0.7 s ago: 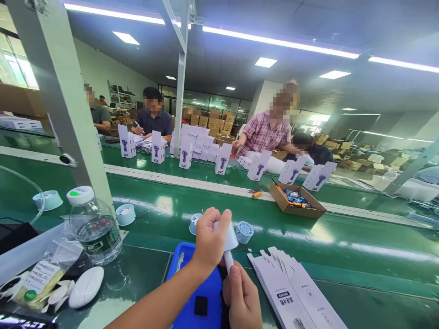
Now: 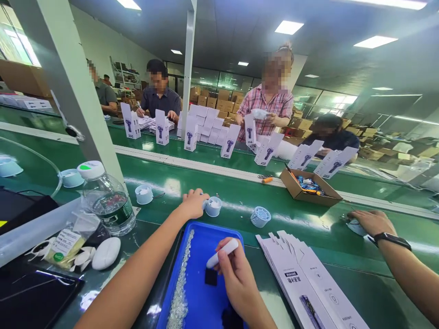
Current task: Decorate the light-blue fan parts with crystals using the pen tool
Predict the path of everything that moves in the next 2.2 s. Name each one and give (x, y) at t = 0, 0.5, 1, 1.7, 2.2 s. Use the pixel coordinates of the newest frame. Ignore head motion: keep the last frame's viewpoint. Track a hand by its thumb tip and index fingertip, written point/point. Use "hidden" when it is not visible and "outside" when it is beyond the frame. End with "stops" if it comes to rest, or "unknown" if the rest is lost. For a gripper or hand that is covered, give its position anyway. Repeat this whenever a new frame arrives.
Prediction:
white pen tool: (222, 253) (215, 258) (246, 256) (244, 251) (238, 260)
light-blue round fan part: (213, 207) (214, 195) (187, 182) (184, 189) (185, 190)
left hand: (202, 208)/(210, 198) (221, 202)/(221, 199) (204, 167)/(203, 170) (207, 173)/(200, 177) (212, 173)/(207, 178)
right hand: (222, 250)/(217, 251) (211, 257)/(208, 259) (239, 243)/(243, 258) (237, 240)/(242, 255) (228, 248)/(232, 259)

